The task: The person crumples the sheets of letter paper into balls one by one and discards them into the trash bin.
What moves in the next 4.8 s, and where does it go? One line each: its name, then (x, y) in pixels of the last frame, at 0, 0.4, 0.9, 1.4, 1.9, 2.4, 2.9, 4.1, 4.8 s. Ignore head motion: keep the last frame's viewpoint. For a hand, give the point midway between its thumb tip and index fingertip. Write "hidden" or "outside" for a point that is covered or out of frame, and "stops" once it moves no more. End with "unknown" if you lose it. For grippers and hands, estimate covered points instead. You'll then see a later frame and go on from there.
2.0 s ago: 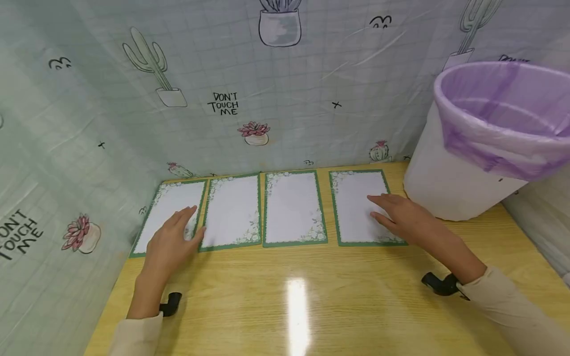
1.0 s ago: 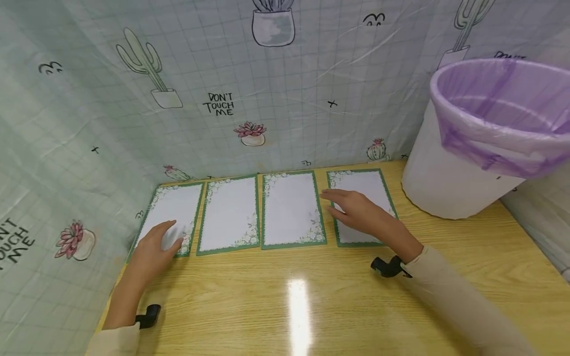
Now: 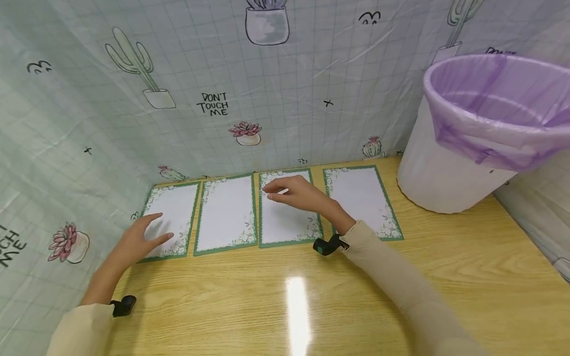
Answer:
white letter paper with green border: (167, 219) (167, 219) (167, 219) (167, 219) (169, 222) (168, 220) (164, 220) (158, 217) (148, 224)
left hand: (163, 225) (166, 231) (165, 239) (166, 241) (166, 240) (166, 231) (155, 230) (139, 215) (131, 212)
right hand: (263, 195) (241, 199) (205, 203) (184, 209) (187, 216) (184, 215) (182, 212) (168, 217) (163, 206)

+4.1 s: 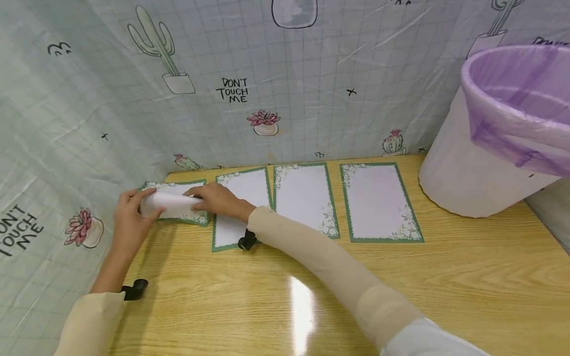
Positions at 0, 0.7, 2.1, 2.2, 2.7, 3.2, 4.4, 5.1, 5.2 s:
white letter paper with green border: (174, 204) (165, 203) (221, 168) (223, 161) (237, 171) (247, 157) (267, 178) (258, 172) (259, 174)
left hand: (155, 201) (148, 197) (196, 180) (202, 182) (211, 179) (231, 161) (248, 179) (222, 152) (223, 152)
right hand: (183, 205) (179, 193) (251, 158) (254, 158) (265, 161) (259, 152) (270, 169) (269, 164) (270, 170)

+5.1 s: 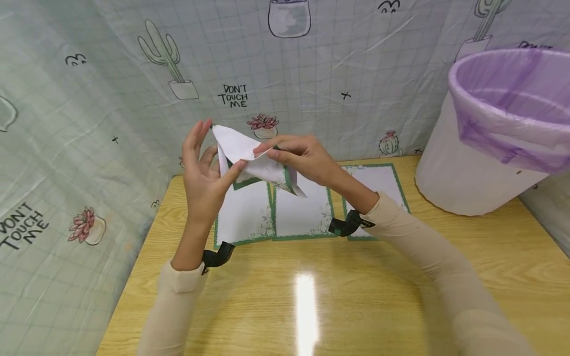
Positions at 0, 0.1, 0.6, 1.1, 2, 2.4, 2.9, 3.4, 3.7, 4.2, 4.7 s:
white letter paper with green border: (253, 161) (253, 162) (259, 170) (258, 178) (253, 179) (257, 177) (276, 180) (270, 166) (270, 166) (266, 161) (273, 174)
left hand: (221, 144) (222, 144) (241, 156) (240, 164) (232, 165) (245, 171) (266, 179) (267, 164) (262, 163) (257, 162) (258, 171)
right hand: (264, 156) (266, 162) (259, 158) (266, 179) (263, 181) (262, 169) (272, 171) (271, 175) (267, 171) (276, 158) (291, 173)

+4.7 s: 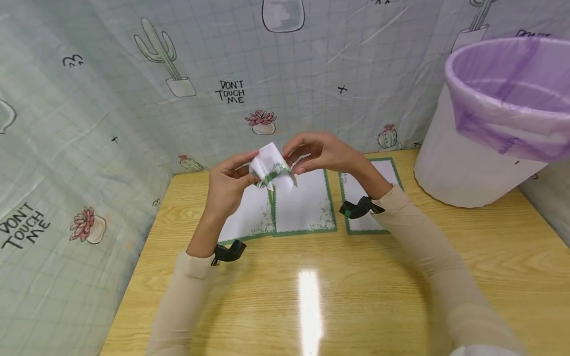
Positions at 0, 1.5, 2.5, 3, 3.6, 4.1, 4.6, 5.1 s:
white letter paper with green border: (272, 166) (260, 178) (263, 171) (256, 171) (264, 171) (272, 172) (279, 174) (282, 170)
left hand: (257, 164) (249, 170) (262, 176) (258, 171) (264, 171) (268, 167) (268, 172) (274, 163)
right hand: (289, 164) (260, 178) (264, 174) (263, 171) (270, 174) (277, 176) (283, 175) (282, 172)

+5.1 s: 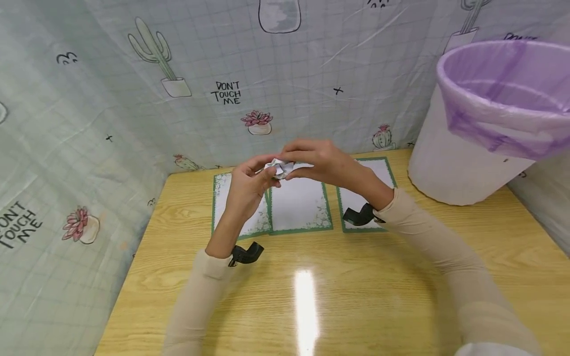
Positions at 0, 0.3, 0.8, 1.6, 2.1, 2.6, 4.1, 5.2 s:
white letter paper with green border: (282, 168) (282, 165) (283, 164) (299, 173) (315, 192) (324, 184) (350, 170) (342, 169)
left hand: (274, 162) (280, 157) (280, 155) (291, 168) (307, 178) (315, 178) (346, 168) (332, 168)
right hand: (282, 170) (285, 165) (288, 164) (300, 176) (307, 198) (315, 193) (345, 180) (339, 173)

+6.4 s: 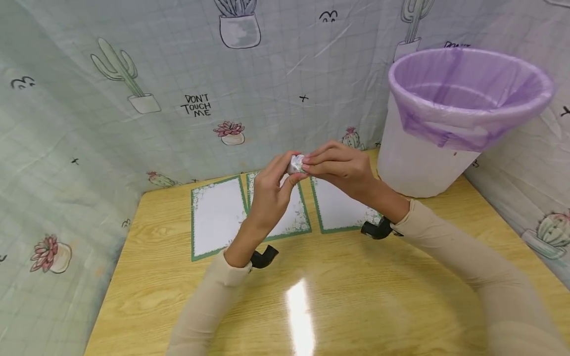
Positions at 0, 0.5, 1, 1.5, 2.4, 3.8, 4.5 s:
left hand: (302, 165) (294, 160) (301, 161) (301, 165) (292, 173) (283, 159) (286, 163)
right hand: (306, 171) (304, 162) (300, 164) (309, 174) (297, 171) (290, 157) (291, 160)

